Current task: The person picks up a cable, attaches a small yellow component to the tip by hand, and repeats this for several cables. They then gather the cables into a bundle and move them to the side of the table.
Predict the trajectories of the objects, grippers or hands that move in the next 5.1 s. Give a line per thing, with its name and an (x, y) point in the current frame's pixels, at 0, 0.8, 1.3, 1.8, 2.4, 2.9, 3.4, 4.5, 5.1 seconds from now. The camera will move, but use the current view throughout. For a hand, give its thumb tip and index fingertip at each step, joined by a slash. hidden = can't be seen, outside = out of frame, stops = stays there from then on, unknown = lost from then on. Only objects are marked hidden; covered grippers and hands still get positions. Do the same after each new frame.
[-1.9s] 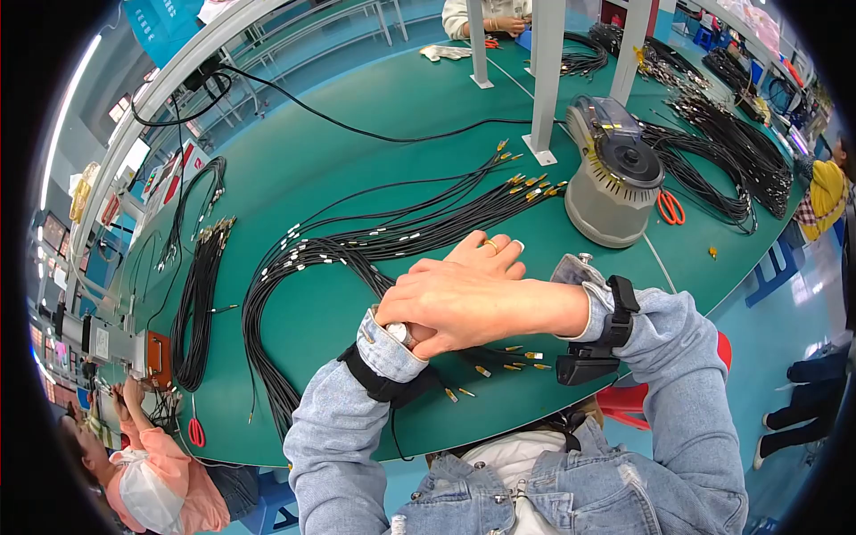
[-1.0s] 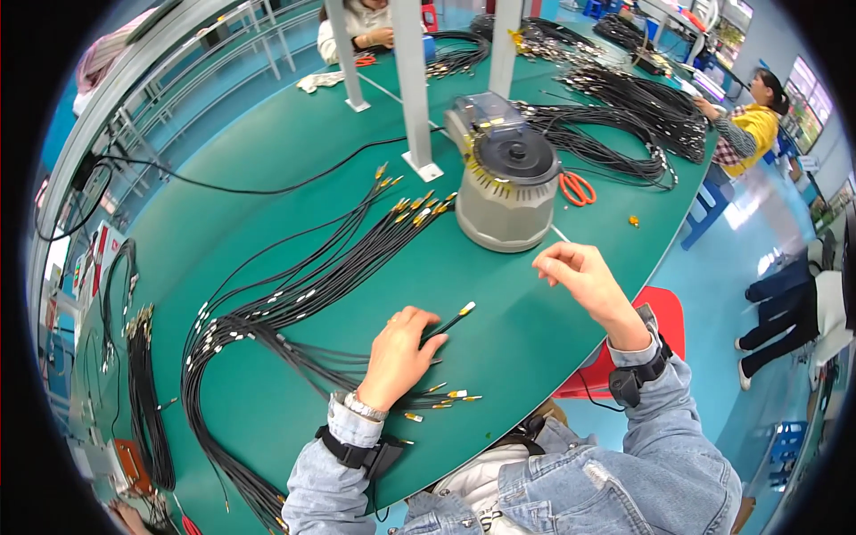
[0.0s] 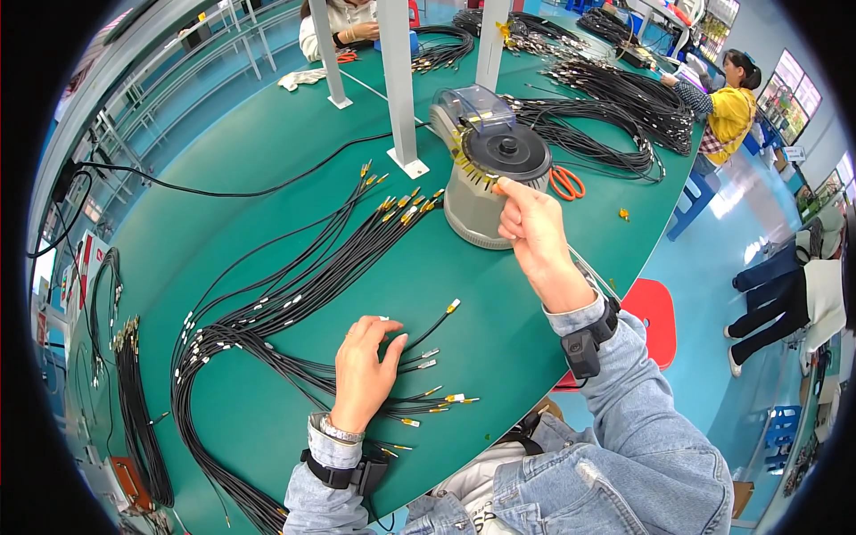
black cable with metal tip: (415, 357) (412, 361) (370, 347) (371, 352) stops
small piece of yellow tape: (494, 185) (446, 262) (390, 355) (375, 349) stops
left hand: (401, 342)/(395, 332) (410, 366)/(403, 361) (367, 352)/(376, 346) (367, 356)/(373, 351) unknown
right hand: (504, 181)/(495, 195) (456, 265)/(450, 270) (393, 357)/(396, 358) (384, 353)/(390, 357) (386, 353)/(391, 356) (387, 353)/(392, 355) (389, 354)/(393, 355) (390, 360)/(392, 361) (393, 359)/(394, 360)

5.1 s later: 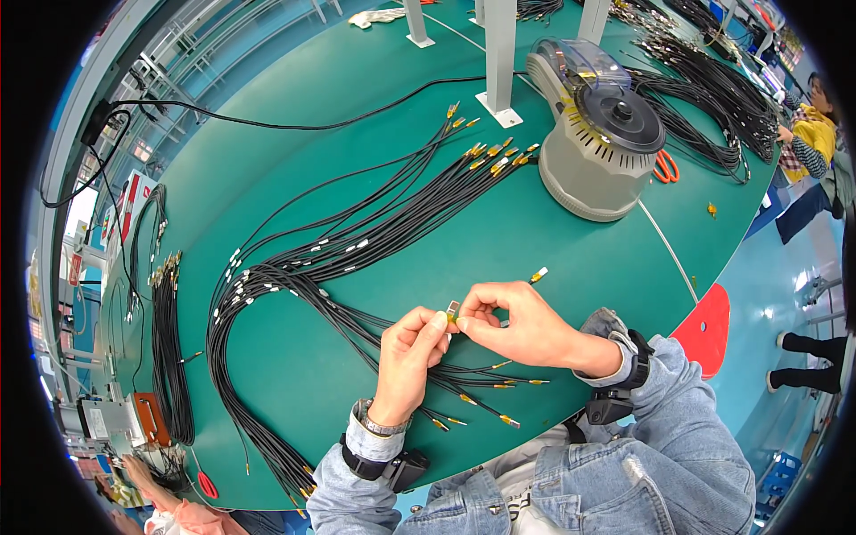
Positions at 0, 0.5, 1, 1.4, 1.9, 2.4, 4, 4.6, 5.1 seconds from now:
black cable with metal tip: (448, 322) (447, 322) (444, 319) (443, 318) (444, 320) (444, 321) (439, 317) (439, 311) (469, 318)
small piece of yellow tape: (452, 318) (450, 318) (447, 312) (447, 311) (449, 316) (449, 315) (443, 311) (442, 303) (477, 312)
left hand: (439, 315)/(452, 329) (436, 317)/(449, 334) (443, 318)/(447, 327) (438, 319)/(443, 326) (436, 321)/(448, 329) (436, 317)/(451, 334) (427, 312)/(445, 331) (438, 314)/(450, 323) (454, 328)/(459, 323)
right hand: (467, 327)/(468, 327) (467, 327)/(467, 329) (461, 317)/(461, 320) (459, 317)/(458, 317) (459, 320)/(455, 317) (457, 320)/(457, 315) (454, 313)/(456, 316) (469, 295)/(464, 300) (474, 276)/(476, 315)

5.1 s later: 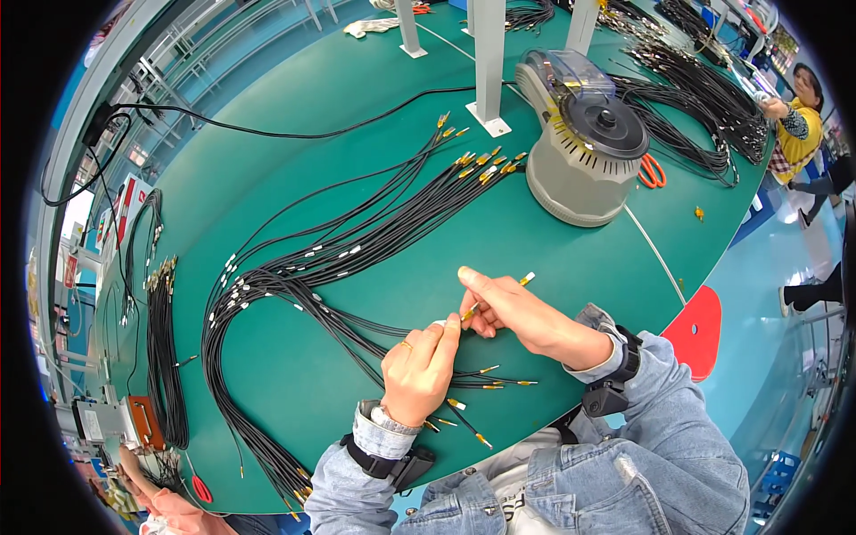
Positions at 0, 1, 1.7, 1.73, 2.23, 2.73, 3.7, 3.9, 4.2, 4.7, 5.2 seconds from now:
black cable with metal tip: (459, 321) (477, 343) (471, 357) stops
black cable with metal tip: hidden hidden (478, 329) (478, 329) (482, 327) (458, 302) (436, 313) stops
small piece of yellow tape: (467, 314) (489, 339) (498, 345) (498, 345) (498, 345) (498, 345) hidden hidden hidden hidden hidden
small piece of yellow tape: hidden hidden (579, 153) (578, 153) (593, 141) (509, 270) (439, 310) stops
left hand: (444, 331)/(449, 325) (471, 344)/(470, 337) (470, 332)/(469, 318) (470, 331)/(469, 318) (475, 333)/(473, 322) (458, 309)/(459, 301) (428, 315)/(436, 315) unknown
right hand: (463, 279)/(465, 318) (490, 303)/(490, 302) (594, 150)/(577, 159) (593, 150)/(576, 159) (598, 145)/(584, 151) (517, 272)/(514, 279) (447, 316)/(453, 319) stops

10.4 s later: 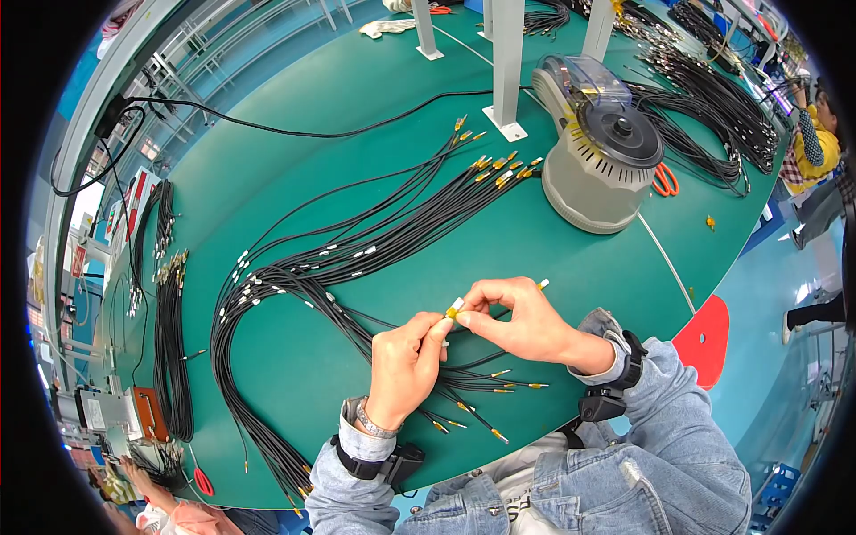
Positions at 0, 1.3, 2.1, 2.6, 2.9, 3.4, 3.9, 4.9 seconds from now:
bundle of black cables: (263, 281) (263, 281) (263, 281) (284, 274) (288, 269) (284, 269) (270, 281) (279, 269)
black cable with metal tip: (447, 318) (448, 344) hidden hidden hidden hidden hidden hidden
small piece of yellow tape: (452, 312) (456, 339) hidden hidden hidden hidden hidden hidden
left hand: (445, 322)/(448, 326) (447, 349)/(453, 364) (446, 293)/(446, 250) (461, 264)/(464, 231) (470, 251)/(471, 222) (461, 215)/(451, 182) (404, 189)/(395, 178) (455, 210)/(438, 171)
right hand: (462, 320)/(460, 317) (465, 345)/(458, 333) (533, 264)/(530, 244) (549, 267)/(545, 252) (548, 284)/(541, 264) (548, 292)/(539, 272) (544, 294)/(538, 274) (538, 292)/(535, 279)

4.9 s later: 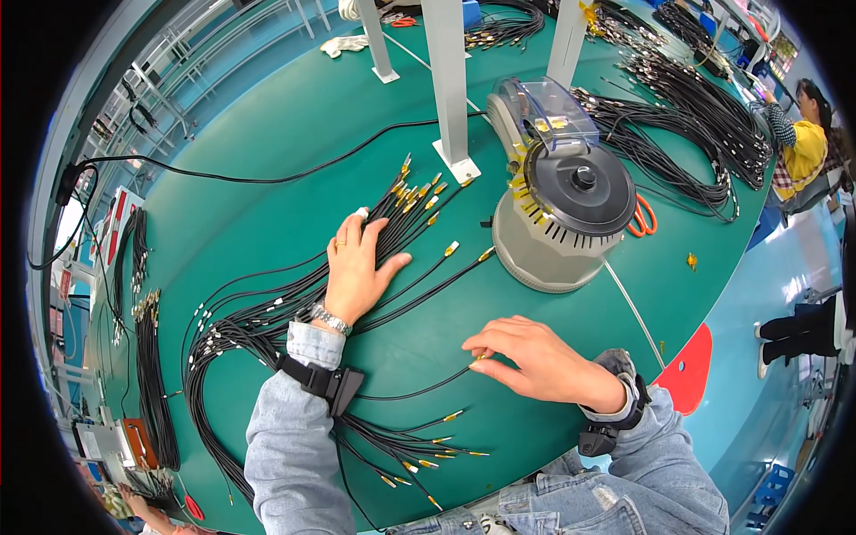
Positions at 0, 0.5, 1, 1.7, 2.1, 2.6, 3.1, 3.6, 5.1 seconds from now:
bundle of black cables: (230, 332) (229, 336) (228, 341) (205, 366) (200, 366) (212, 333) (209, 323) (199, 304) (195, 187)
left hand: (402, 261)/(382, 220) (392, 281)/(385, 240) (286, 390)/(280, 362) (369, 410)/(348, 373) (253, 454)/(237, 424) (226, 437)/(197, 427) (244, 444)/(204, 431) (242, 419)/(206, 403) (187, 319)/(175, 302)
right hand: (477, 366)/(476, 351) (478, 365)/(474, 347) (480, 343)/(474, 330) (426, 417)/(409, 388) (423, 391)/(370, 352) (354, 335)/(300, 298) (328, 272)/(306, 230) (308, 275)/(306, 255) (295, 188)/(293, 166)

